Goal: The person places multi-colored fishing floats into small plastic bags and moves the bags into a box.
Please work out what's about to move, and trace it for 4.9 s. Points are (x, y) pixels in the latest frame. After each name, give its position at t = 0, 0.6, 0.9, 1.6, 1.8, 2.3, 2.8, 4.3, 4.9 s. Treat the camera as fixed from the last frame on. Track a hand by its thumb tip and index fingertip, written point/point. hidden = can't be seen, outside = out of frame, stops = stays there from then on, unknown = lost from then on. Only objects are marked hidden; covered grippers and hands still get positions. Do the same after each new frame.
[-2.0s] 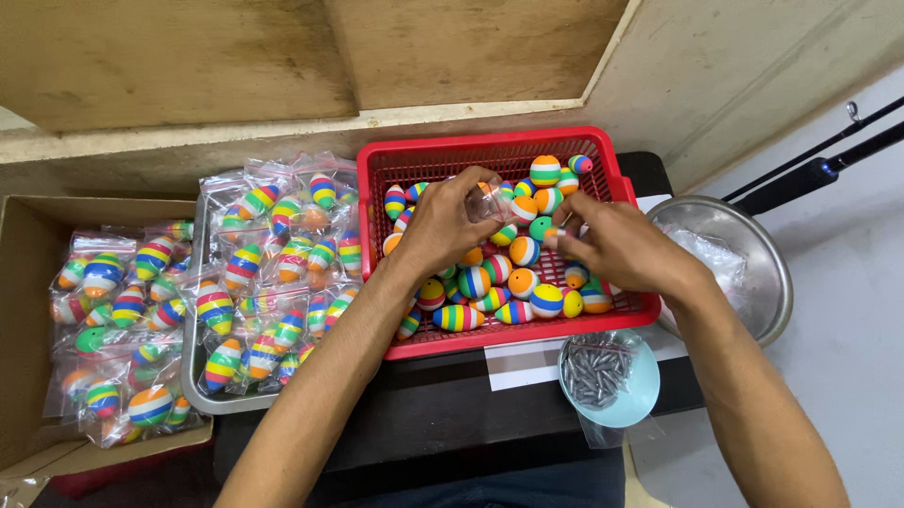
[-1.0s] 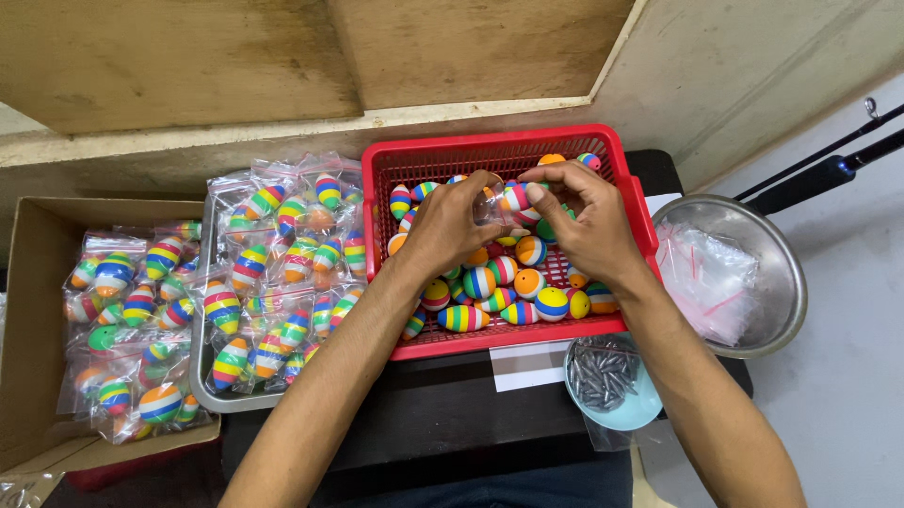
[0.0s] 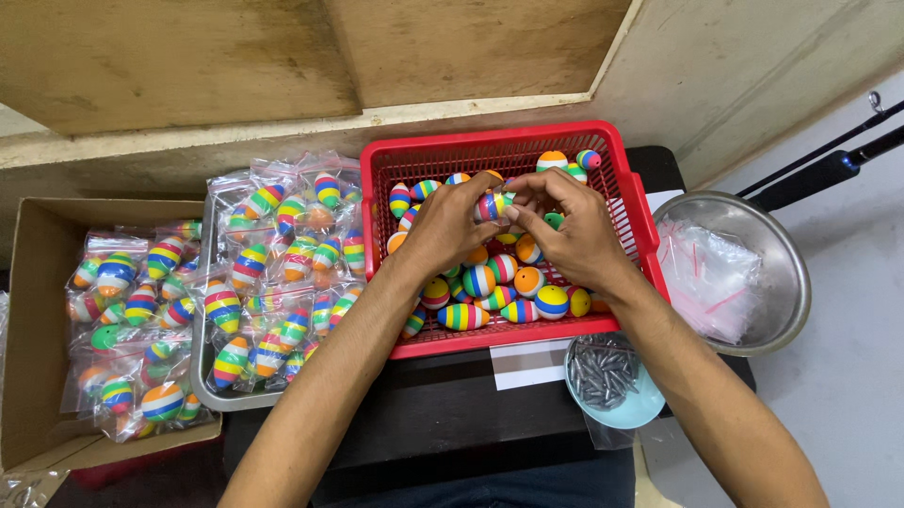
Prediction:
small clear zip bag: (494, 207) (494, 210) (493, 210) (503, 208) (504, 202) (505, 205) (505, 208) (504, 203) (489, 184)
left hand: (497, 229)/(503, 186) (507, 232)/(506, 184) (515, 244)/(507, 168) (513, 192)/(517, 193) (508, 189)/(511, 188) (502, 183)/(504, 188) (503, 183)/(507, 191) (494, 168)/(498, 182) (476, 159)/(475, 172)
right hand: (507, 208)/(508, 184) (495, 224)/(491, 174) (505, 212)/(498, 165) (523, 195)/(519, 169) (526, 197)/(528, 165) (527, 190)/(524, 167) (525, 193)/(522, 177) (526, 193)/(530, 198) (517, 218)/(517, 191)

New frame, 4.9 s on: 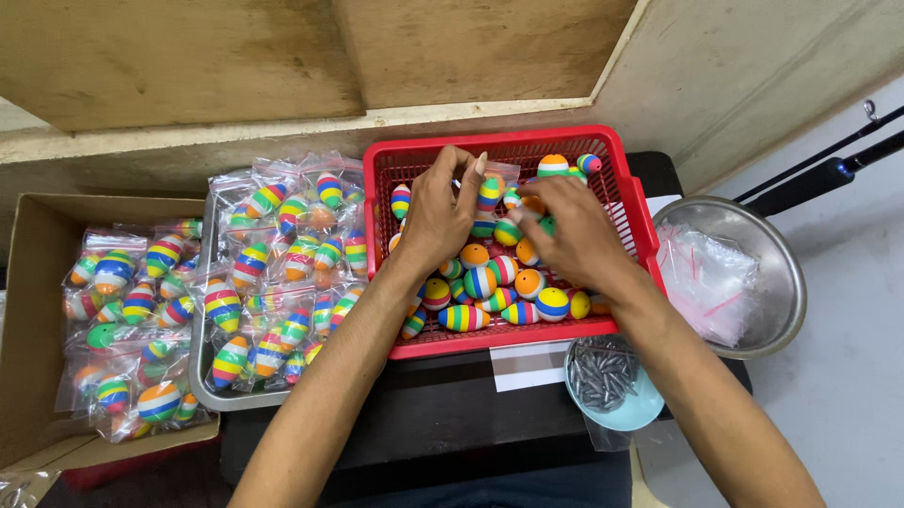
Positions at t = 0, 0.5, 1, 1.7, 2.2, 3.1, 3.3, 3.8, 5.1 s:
striped fishing float with orange tip: (489, 192) (481, 191) (383, 204) (126, 236) (129, 234) (141, 230) stops
small clear zip bag: (493, 185) (486, 184) (388, 192) (111, 244) (120, 238) (134, 233) stops
left hand: (479, 160)/(478, 173) (469, 156)/(471, 165) (371, 160)/(378, 162) (73, 245)/(56, 248) (166, 239)/(162, 251) (499, 196)/(500, 178) (510, 193)/(502, 182) (480, 194)/(483, 187) (484, 196)/(481, 191)
right hand: (519, 220)/(519, 193) (480, 250)/(498, 204) (485, 252)/(493, 198) (487, 250)/(489, 195) (486, 251)/(490, 196) (499, 243)/(497, 205) (496, 242)/(500, 211) (512, 210)/(508, 195) (685, 264)/(671, 237)

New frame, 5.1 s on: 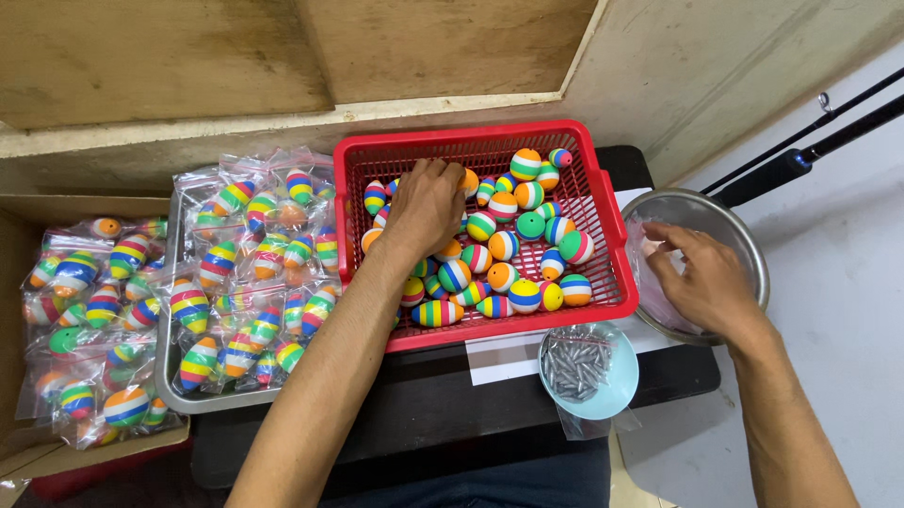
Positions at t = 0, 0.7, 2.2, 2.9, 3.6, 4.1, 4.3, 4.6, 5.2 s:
small clear zip bag: hidden (651, 255) (494, 181) (494, 183) (502, 182) (502, 189) (502, 190) (509, 190) (492, 181)
left hand: (459, 190)/(455, 185) (458, 192)/(455, 185) (486, 169)/(484, 166) (469, 159)/(479, 168) (473, 175)/(479, 174) (470, 172)/(475, 178) (469, 171)/(473, 177) (491, 174)/(486, 158) (468, 166)/(480, 166)
right hand: (655, 254)/(641, 228) (631, 258)/(635, 255) (515, 170)/(516, 172) (502, 189)/(498, 155) (505, 186)/(506, 147) (497, 209)/(496, 157) (497, 211)/(493, 161) (495, 208)/(495, 155) (518, 172)/(510, 171)

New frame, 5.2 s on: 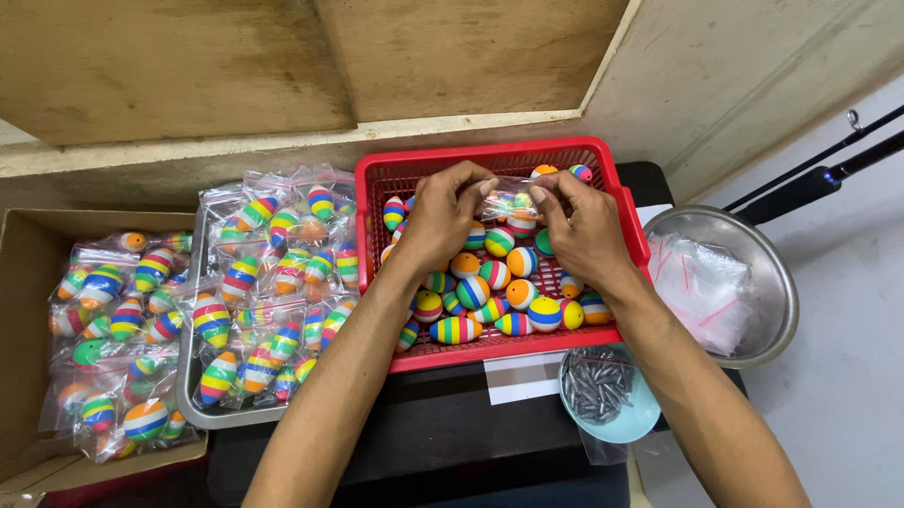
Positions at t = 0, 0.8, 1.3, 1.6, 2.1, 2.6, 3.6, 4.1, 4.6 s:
small clear zip bag: (511, 199) (518, 198) (515, 213) (515, 214) (528, 200) (518, 197) (489, 194) stops
left hand: (488, 184)/(499, 183) (499, 201)/(501, 194) (503, 201)/(507, 197) (504, 200)/(509, 203) (503, 193)/(507, 207) (530, 210)/(512, 172) (508, 201)/(498, 172) (501, 208)/(491, 179) (503, 207)/(491, 180)
right hand: (538, 190)/(530, 189) (547, 182)/(535, 183) (529, 196)/(526, 189) (533, 194)/(535, 203) (565, 163)/(559, 201) (553, 187)/(517, 195) (540, 196)/(534, 183) unknown

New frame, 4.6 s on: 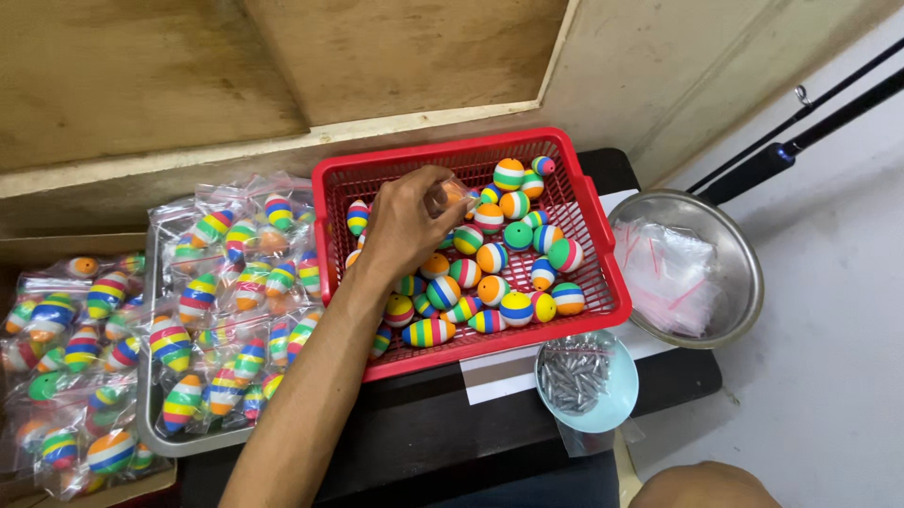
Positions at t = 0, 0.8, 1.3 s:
small clear zip bag: (452, 196) (436, 185) (442, 188)
left hand: (467, 204)/(453, 176) (451, 194)/(440, 161) (448, 198)/(442, 160)

